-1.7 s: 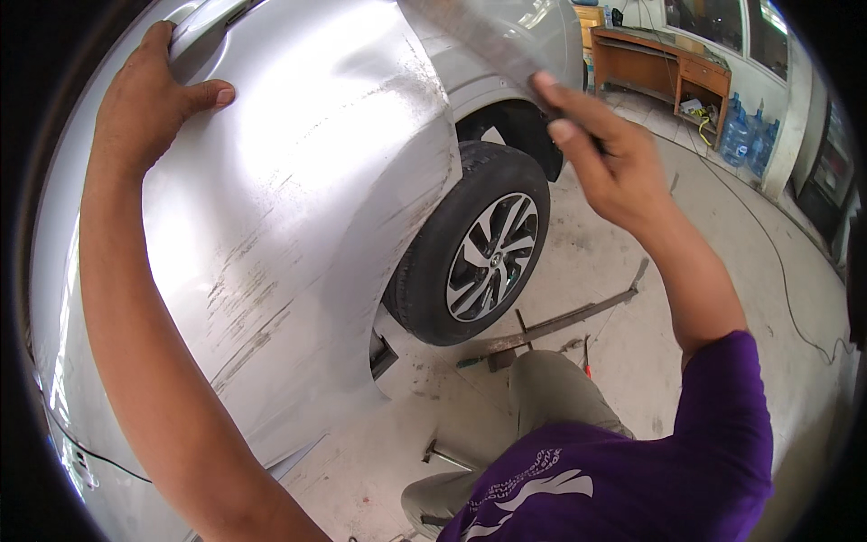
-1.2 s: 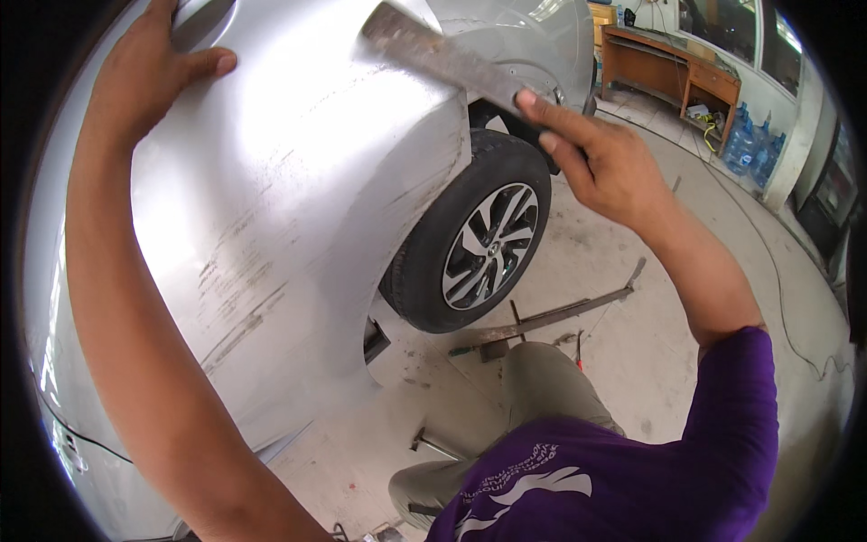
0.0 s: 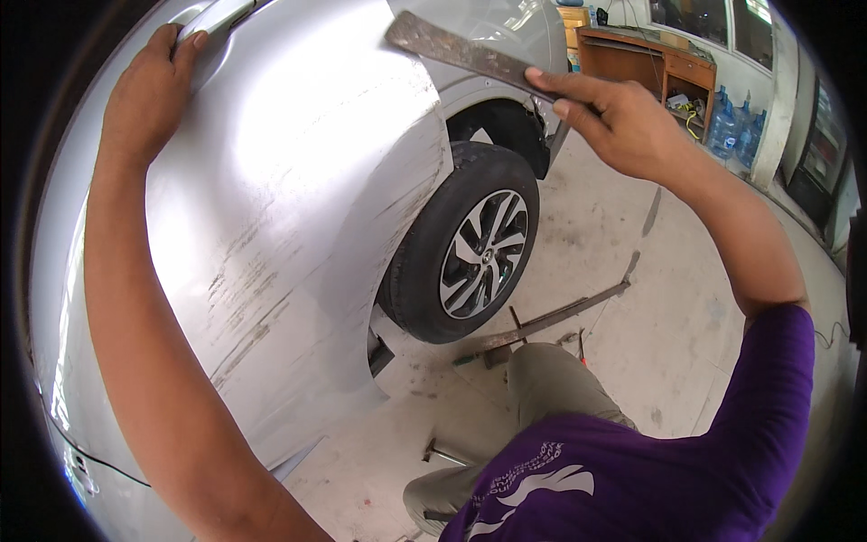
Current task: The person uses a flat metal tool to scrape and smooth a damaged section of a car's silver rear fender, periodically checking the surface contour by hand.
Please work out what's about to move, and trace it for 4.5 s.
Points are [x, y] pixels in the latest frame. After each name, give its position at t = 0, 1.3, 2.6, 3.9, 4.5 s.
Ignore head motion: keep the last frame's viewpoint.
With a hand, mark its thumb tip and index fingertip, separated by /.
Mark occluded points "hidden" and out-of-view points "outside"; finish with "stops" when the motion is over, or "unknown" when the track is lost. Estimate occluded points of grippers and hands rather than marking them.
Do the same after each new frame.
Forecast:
long flat metal body spoon: [526, 80] [506, 99] [496, 113] [570, 332] [578, 370]
silver rear car door: [228, 224] [229, 230] [214, 234] [221, 219] [221, 219]
left hand: [197, 33]/[173, 34] [195, 38]/[165, 33] [183, 56]/[160, 35] [305, 316]/[272, 290] [333, 168]/[298, 134]
right hand: [566, 103]/[541, 71] [534, 147]/[510, 107] [529, 148]/[512, 115] [582, 346]/[579, 334] [587, 391]/[591, 384]

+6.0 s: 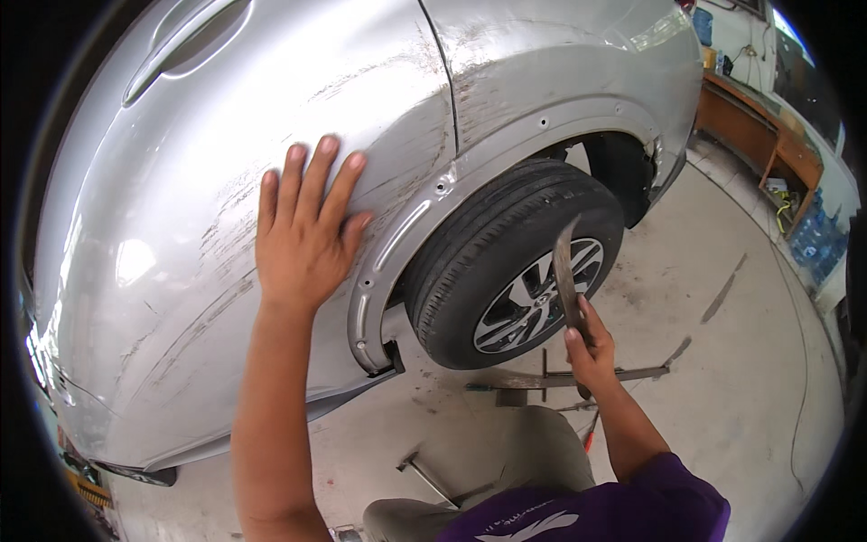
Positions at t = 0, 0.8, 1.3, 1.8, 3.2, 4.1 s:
long flat metal body spoon: [574, 312] [508, 140] [492, 113] [515, 86] [484, 155] [472, 178]
left hand: [359, 215]/[355, 157] [345, 242]/[331, 194] stops
right hand: [568, 332]/[576, 300] [517, 189]/[522, 147] [515, 150]/[510, 115] [519, 138]/[514, 102] [483, 197]/[488, 164] [476, 220]/[482, 190]

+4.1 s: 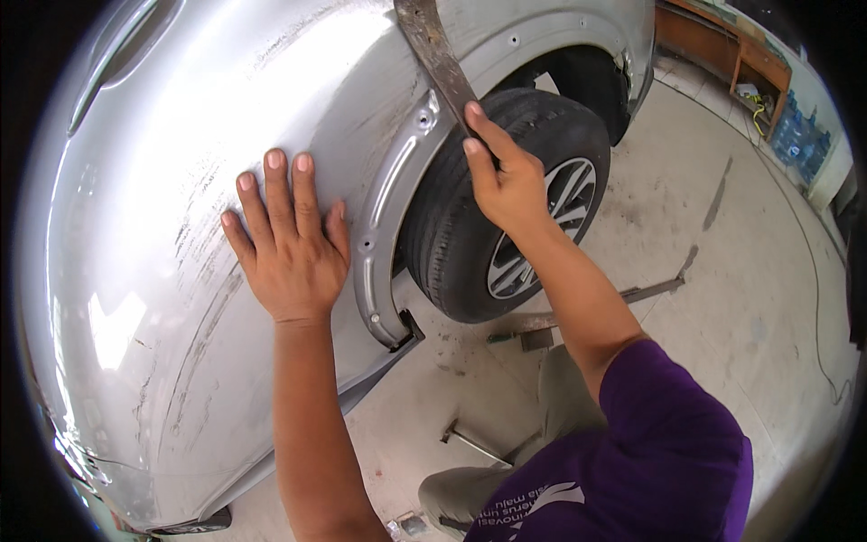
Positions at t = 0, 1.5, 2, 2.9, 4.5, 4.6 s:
long flat metal body spoon: [462, 103] [437, 64] [434, 64] [495, 30] [584, 28] [583, 25]
right hand: [476, 145]/[476, 113] [472, 117]/[450, 74] [450, 123]/[432, 82] [511, 67]/[503, 33] [593, 40]/[591, 12] [593, 39]/[594, 11]

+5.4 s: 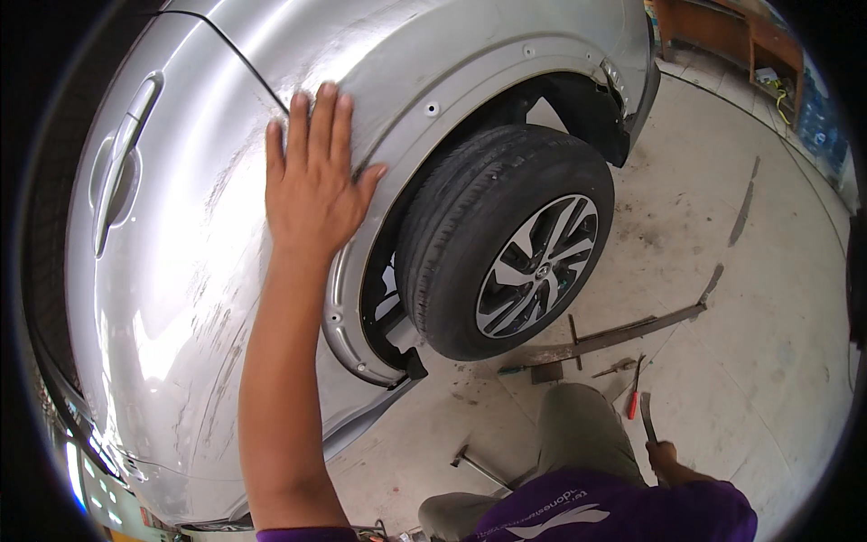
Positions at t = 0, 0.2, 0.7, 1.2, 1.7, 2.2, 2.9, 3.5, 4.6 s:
long flat metal body spoon: [650, 431] [658, 445] [631, 343] [432, 145] [498, 77] [481, 76] [445, 117] [466, 88] [474, 74]
left hand: [383, 161]/[346, 92] [451, 108]/[428, 35] [375, 171]/[364, 91] [222, 300]/[180, 254] [223, 295]/[181, 251] [220, 299]/[180, 256] [222, 294]/[181, 250] [225, 291]/[186, 249] [227, 289]/[189, 247]
right hand: [648, 442]/[650, 454] [656, 457]/[656, 467] [632, 355]/[638, 337] [467, 175]/[457, 142] [508, 117]/[505, 87] [492, 124]/[489, 88] [483, 134]/[480, 100] [484, 119]/[480, 84] [477, 105]/[476, 72]

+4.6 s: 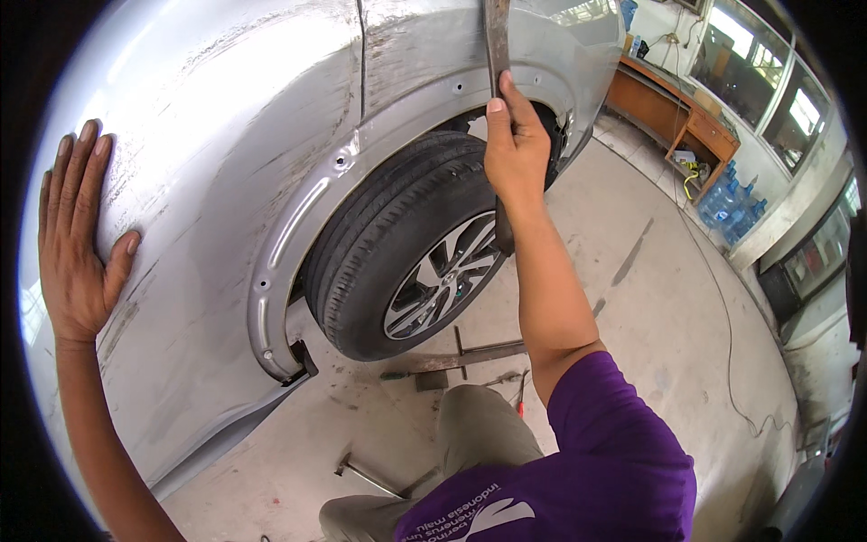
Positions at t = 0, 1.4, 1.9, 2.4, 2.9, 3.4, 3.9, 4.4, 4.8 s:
long flat metal body spoon: [500, 79] [466, 109] [520, 108] [487, 108] [507, 104] [527, 73] [465, 74] [539, 74] [515, 64]
right hand: [490, 105]/[499, 77] [479, 141]/[490, 112] [503, 137]/[515, 110] [489, 141]/[499, 117] [501, 136]/[507, 112] [511, 103]/[517, 81] [483, 111]/[489, 81] [529, 103]/[531, 82] [539, 98]/[535, 67]

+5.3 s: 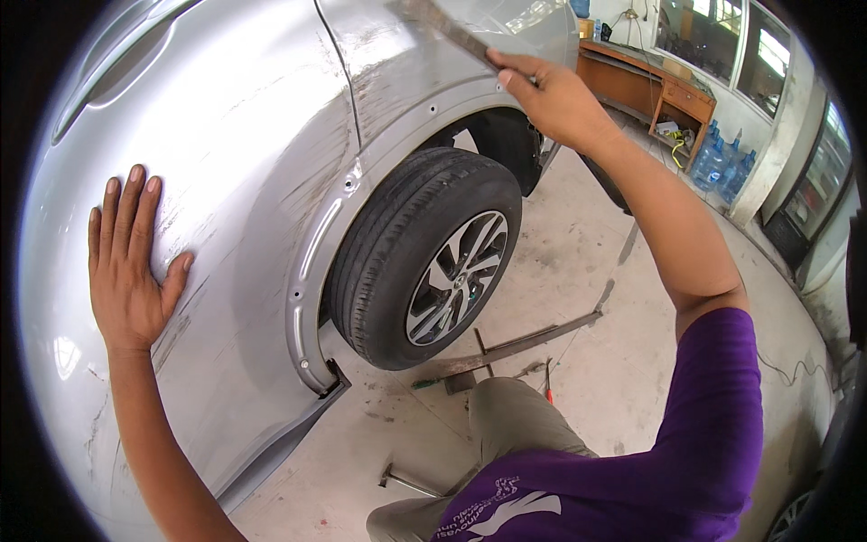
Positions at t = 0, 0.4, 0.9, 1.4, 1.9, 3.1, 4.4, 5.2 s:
long flat metal body spoon: [489, 60] [488, 66] [476, 133] [560, 284] [617, 367] [521, 270] [454, 75] [447, 81]
left hand: [176, 246]/[149, 180] [174, 251]/[151, 184] [85, 209]/[89, 141] [82, 205]/[85, 113] [621, 364]/[618, 361] [534, 256]/[526, 273] [462, 60]/[440, 90] [466, 74]/[440, 94]
right hand: [499, 81]/[491, 64] [494, 86]/[490, 65] [472, 155]/[476, 146] [573, 311]/[569, 273] [687, 389]/[647, 346] [614, 35]/[596, 29] outside outside

